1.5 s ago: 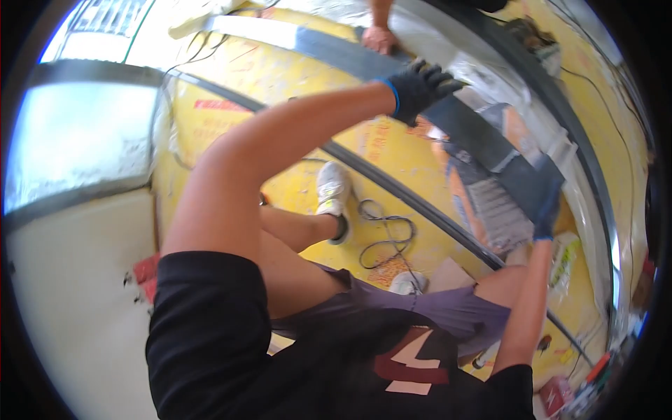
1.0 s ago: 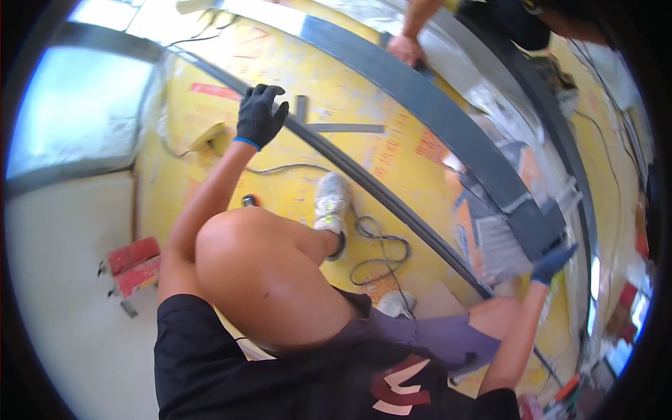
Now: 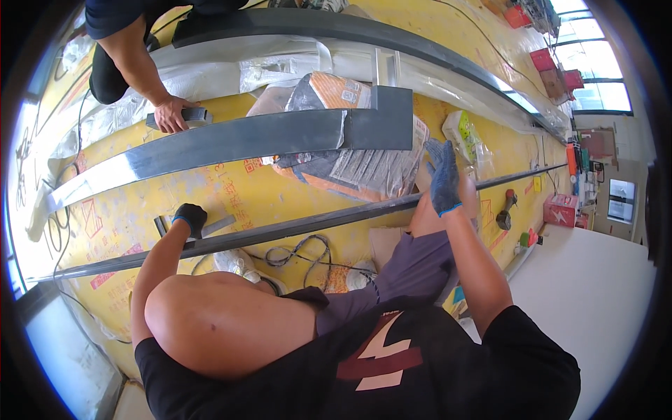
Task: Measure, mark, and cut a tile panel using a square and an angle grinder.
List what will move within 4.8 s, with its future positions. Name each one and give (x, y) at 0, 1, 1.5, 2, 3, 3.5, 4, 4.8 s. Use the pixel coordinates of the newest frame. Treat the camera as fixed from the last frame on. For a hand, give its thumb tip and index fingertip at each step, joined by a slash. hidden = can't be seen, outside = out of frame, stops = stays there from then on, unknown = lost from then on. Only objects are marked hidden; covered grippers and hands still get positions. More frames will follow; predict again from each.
steel try square: (208, 229) (165, 216) (276, 162) (306, 99) (307, 104) (308, 105) (307, 118) (310, 125)
left hand: (200, 231)/(197, 218) (167, 197)/(171, 197) (238, 109)/(254, 105) (294, 82)/(296, 80) (302, 106)/(305, 109) (379, 152)/(353, 119) (378, 155)/(368, 126) (380, 151)/(369, 127)
right hand: (449, 147)/(434, 139) (428, 162)/(420, 151) (385, 121)/(379, 114) (402, 93)/(403, 97) (357, 97)/(352, 93) (360, 99)/(355, 96) (367, 96)/(364, 98) (371, 95)/(368, 97)

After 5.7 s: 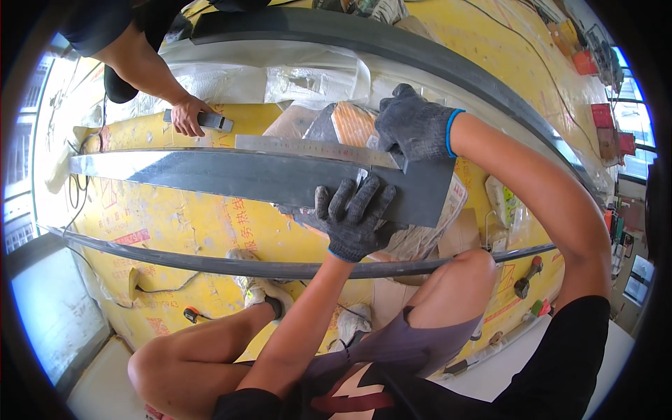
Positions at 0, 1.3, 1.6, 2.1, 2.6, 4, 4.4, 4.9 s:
steel try square: (334, 151) (338, 151) (339, 152) (335, 152) (336, 153) (342, 148) (380, 105) (447, 202)
long dark grey panel: (231, 173) (231, 173) (231, 173) (231, 173) (231, 173) (231, 173) (231, 173) (216, 174)
left hand: (395, 217)/(391, 193) (396, 216)/(392, 192) (393, 216)/(391, 192) (393, 219)/(391, 194) (394, 220)/(392, 194) (398, 218)/(358, 197) (397, 215)/(359, 193) (347, 207)/(357, 150)
right hand: (405, 148)/(396, 146) (409, 142)/(400, 145) (408, 147)/(401, 147) (405, 157)/(401, 149) (404, 155)/(400, 150) (403, 143)/(404, 137) (424, 126)/(423, 123) (455, 183)/(453, 185)

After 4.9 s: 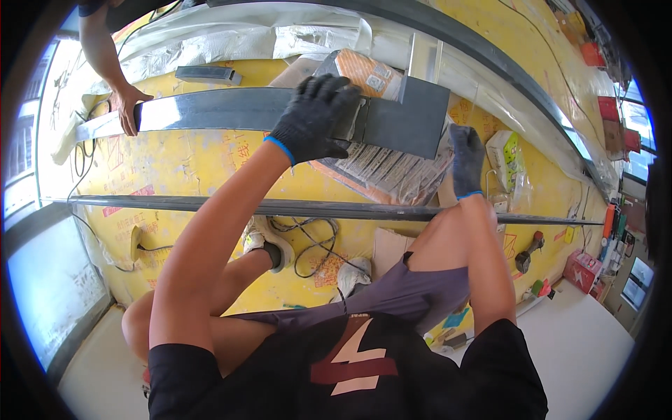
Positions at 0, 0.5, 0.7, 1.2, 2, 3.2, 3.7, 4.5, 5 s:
steel try square: (445, 147) (447, 123) (448, 123) (451, 120) (443, 113) (445, 117) (509, 115) (377, 96) (362, 149)
long dark grey panel: (226, 108) (232, 108) (235, 109) (233, 109) (202, 113) (205, 113) (211, 115) stops
left hand: (348, 142)/(357, 85) (359, 139)/(373, 93) (361, 140)/(372, 93) (361, 141)/(371, 91) (328, 143)/(326, 77) (362, 142)/(374, 92) (330, 70)/(322, 43) (340, 103)/(347, 79) (304, 150)/(305, 92)
right hand: (453, 129)/(451, 131) (416, 120)/(425, 118) (416, 121)/(427, 119) (417, 121)/(428, 118) (433, 154)/(440, 144) (435, 159)/(446, 143) (492, 163)/(498, 151) (421, 124)/(412, 119) (396, 166)/(388, 173)

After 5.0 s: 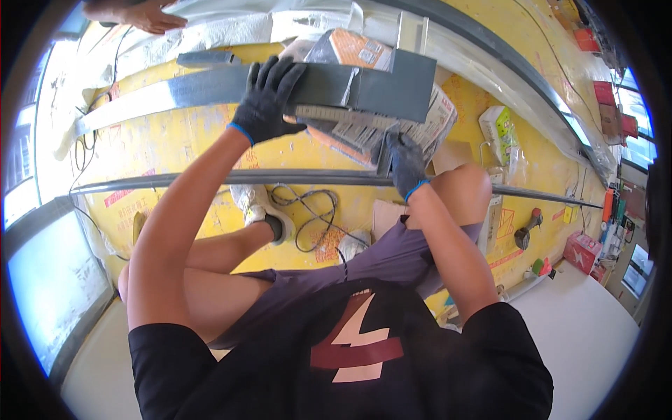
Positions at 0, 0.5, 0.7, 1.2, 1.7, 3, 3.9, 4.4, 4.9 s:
steel try square: (357, 118) (358, 115) (358, 115) (380, 131) (369, 117) (372, 119) (368, 115) (366, 117) (355, 115)
left hand: (303, 120)/(303, 64) (308, 108)/(318, 57) (306, 109)/(319, 57) (299, 121)/(319, 55) (306, 112)/(322, 56) (336, 103)/(370, 62) (342, 105)/(372, 63) (349, 93)/(375, 67) (350, 93)/(374, 66)
right hand: (391, 133)/(383, 140) (395, 129)/(387, 134) (395, 128)/(387, 132) (424, 146)/(415, 154) (408, 130)/(399, 137) (411, 130)/(403, 138) (408, 134)/(401, 138) (416, 136)/(409, 142) (403, 131)/(397, 137)

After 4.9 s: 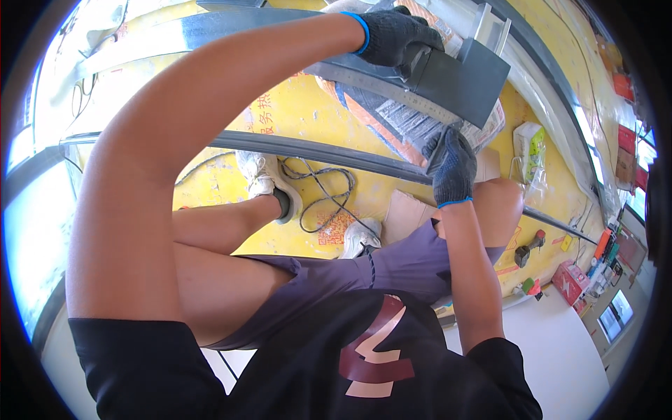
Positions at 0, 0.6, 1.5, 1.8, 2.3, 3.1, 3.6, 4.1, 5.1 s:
steel try square: (401, 97) (418, 102) (415, 100) (404, 95) (367, 81) (368, 81) (379, 112) (373, 142) (333, 180)
long dark grey panel: (231, 24) (231, 24) (231, 24) (231, 24) (231, 24) (231, 24) (231, 24) (231, 24) (268, 33)
left hand: (405, 71)/(439, 49) (411, 69)/(440, 50) (425, 49)/(436, 47) (421, 54)/(437, 50) (419, 60)/(437, 49) (423, 54)/(437, 46) (405, 83)/(430, 34) (400, 87)/(433, 44) (383, 77)/(389, 17)
right hand: (452, 129)/(444, 133) (464, 139)/(457, 139) (458, 135)/(450, 139) (453, 128)/(443, 129) (397, 97)/(387, 107) (399, 99)/(390, 108) (422, 132)/(411, 143) (410, 154)/(400, 163) (452, 130)/(449, 126)

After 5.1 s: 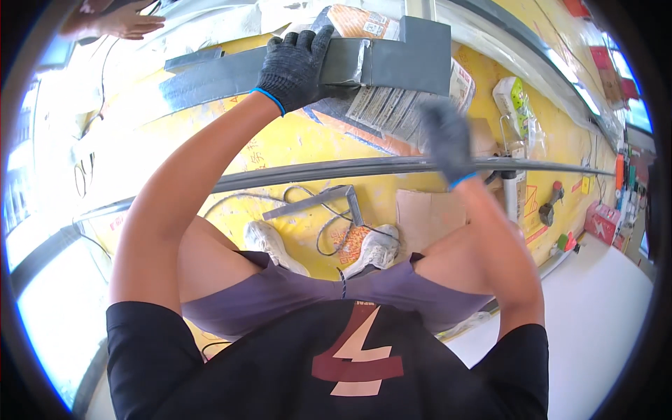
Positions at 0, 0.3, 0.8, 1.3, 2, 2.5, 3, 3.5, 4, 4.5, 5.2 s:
long dark grey panel: (220, 78) (202, 81) (164, 78) (243, 58) (259, 54) (254, 52) (230, 64) (228, 68) (226, 69) stops
dark grey L-shaped corner piece: (416, 61) (416, 64) (462, 52) (448, 65) stops
angle grinder with green disc: hidden hidden hidden hidden (409, 307) (409, 307) (425, 309) (521, 288) (484, 221) (431, 190) (404, 177)
left hand: (343, 85)/(327, 29) (341, 83)/(333, 32) (335, 63)/(332, 37) (338, 51)/(341, 48) (328, 39)/(332, 45) (315, 33)/(318, 38) (331, 53)/(343, 47) (334, 56)/(348, 49) (339, 54)/(348, 55) (340, 60)/(350, 51) (340, 61)/(349, 49)
right hand: (421, 108)/(419, 107) (440, 60)/(434, 63) (502, 58)/(489, 57) (477, 84)/(471, 76) (506, 272)/(498, 295) (417, 299)/(404, 309) (447, 314)/(441, 311) (527, 312)/(529, 294) (530, 264)/(514, 219) (512, 241)/(480, 198) (488, 226)/(469, 199)

